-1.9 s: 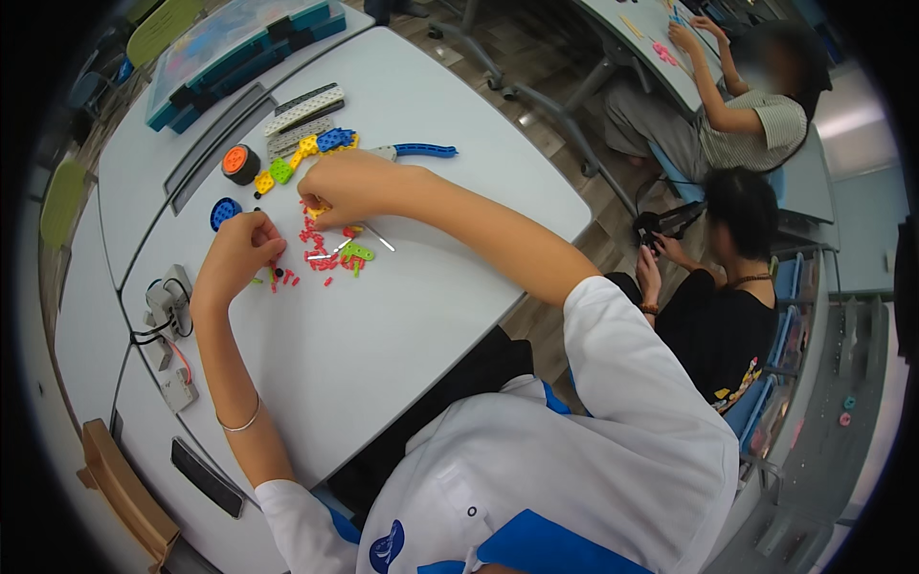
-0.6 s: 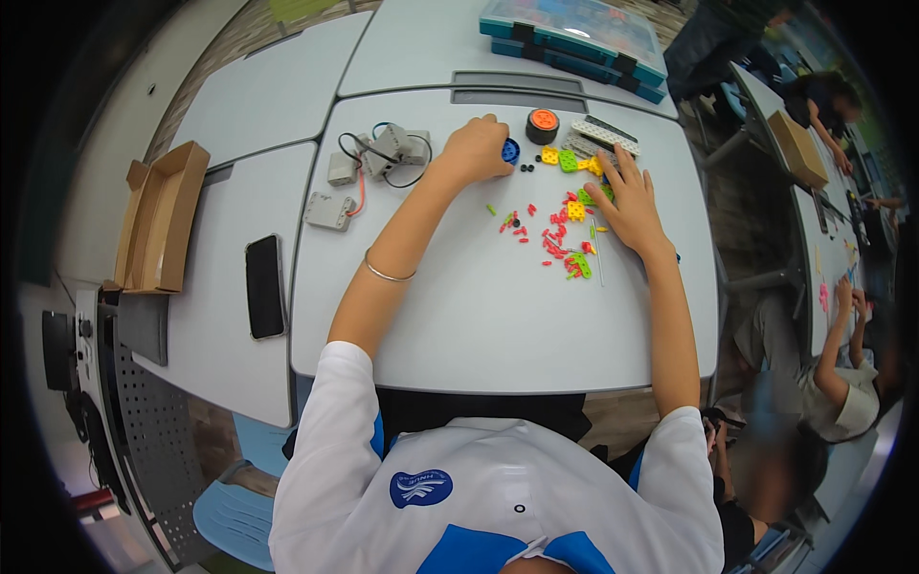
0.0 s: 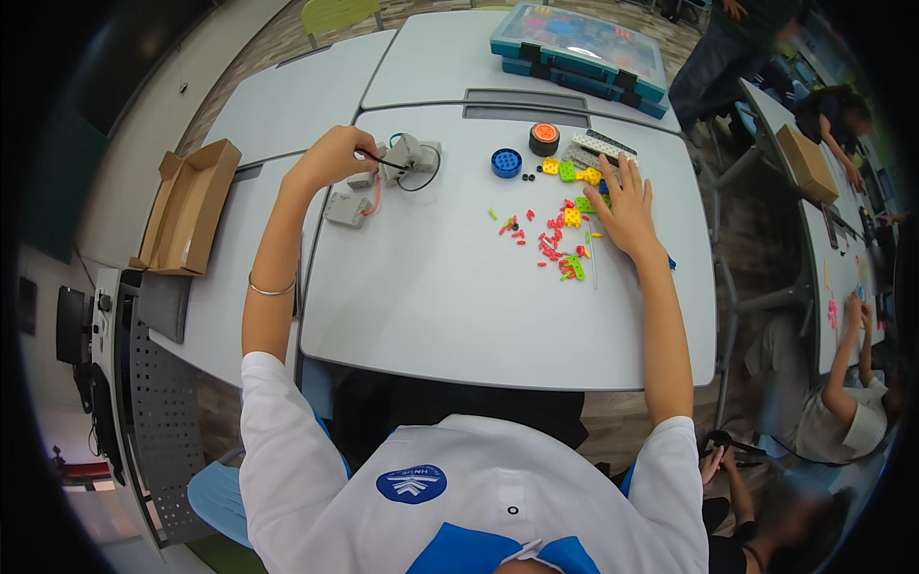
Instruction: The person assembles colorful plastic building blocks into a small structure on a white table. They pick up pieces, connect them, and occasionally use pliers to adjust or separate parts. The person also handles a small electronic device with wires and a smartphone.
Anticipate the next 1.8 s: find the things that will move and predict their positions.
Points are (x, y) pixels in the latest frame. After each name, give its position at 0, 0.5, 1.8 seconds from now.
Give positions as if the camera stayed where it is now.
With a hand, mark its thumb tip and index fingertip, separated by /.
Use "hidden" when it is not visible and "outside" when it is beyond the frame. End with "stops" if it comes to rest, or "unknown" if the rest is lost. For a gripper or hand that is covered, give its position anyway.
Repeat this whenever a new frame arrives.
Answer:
gray electronic hub with wired modules: (391, 164) (368, 161) (334, 221)
left hand: (373, 166)/(371, 157) (338, 107)/(325, 132) (303, 230)/(288, 255)

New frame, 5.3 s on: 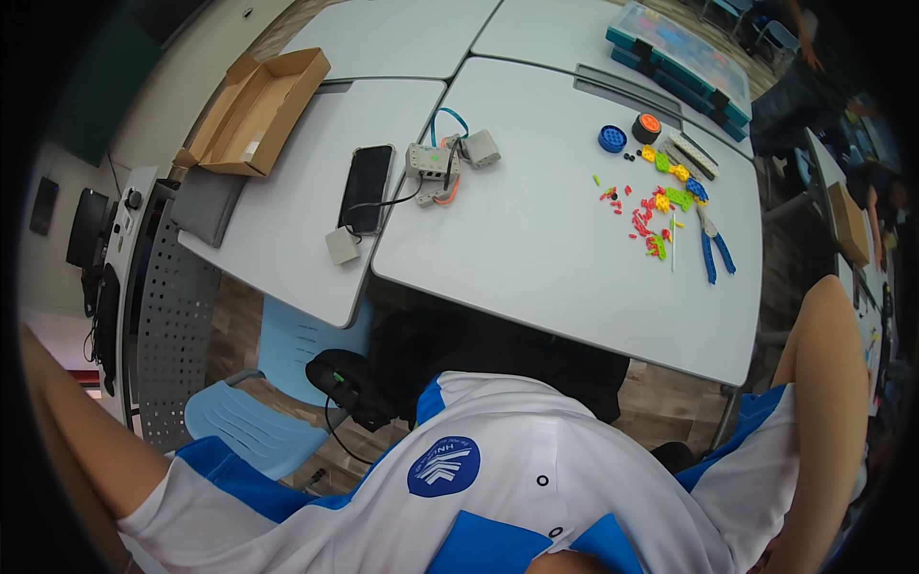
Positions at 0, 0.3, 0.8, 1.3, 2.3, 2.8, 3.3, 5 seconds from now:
gray electronic hub with wired modules: (432, 164) (432, 164) (432, 164) (432, 164) (432, 164) (432, 164) (432, 164) (463, 166)
right hand: (709, 562)/outside outside outside outside outside unknown

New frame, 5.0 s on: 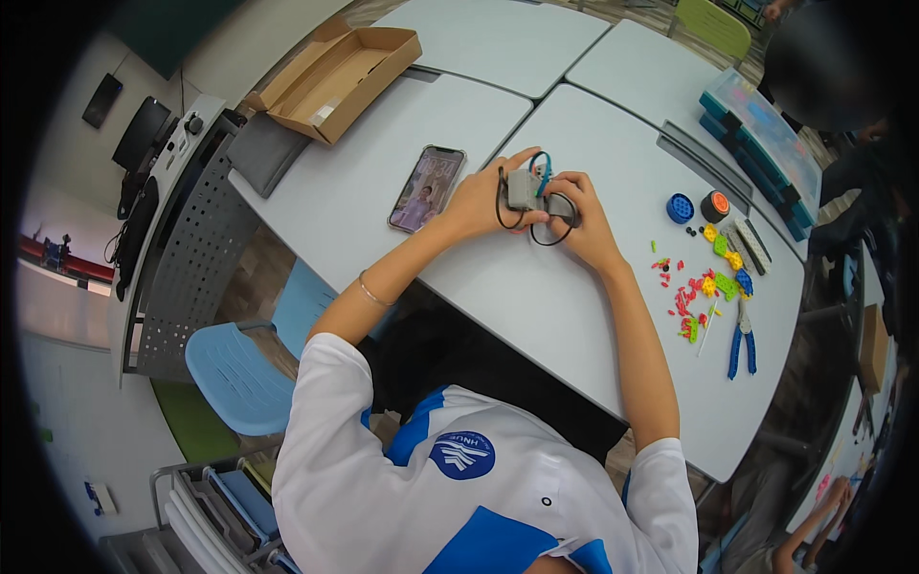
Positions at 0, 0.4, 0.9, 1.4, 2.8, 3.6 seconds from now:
gray electronic hub with wired modules: (531, 194) (539, 187) (566, 165) (566, 144) (454, 94) (458, 99)
left hand: (536, 219)/(519, 151) (553, 214)/(542, 151) (582, 170)/(564, 123) (576, 147)/(569, 141) (470, 91)/(465, 102) (455, 89)/(448, 88)
right hand: (546, 220)/(538, 194) (568, 215)/(557, 187) (594, 190)/(594, 143) (614, 152)/(593, 126) (470, 121)/(477, 120) (479, 119)/(484, 125)

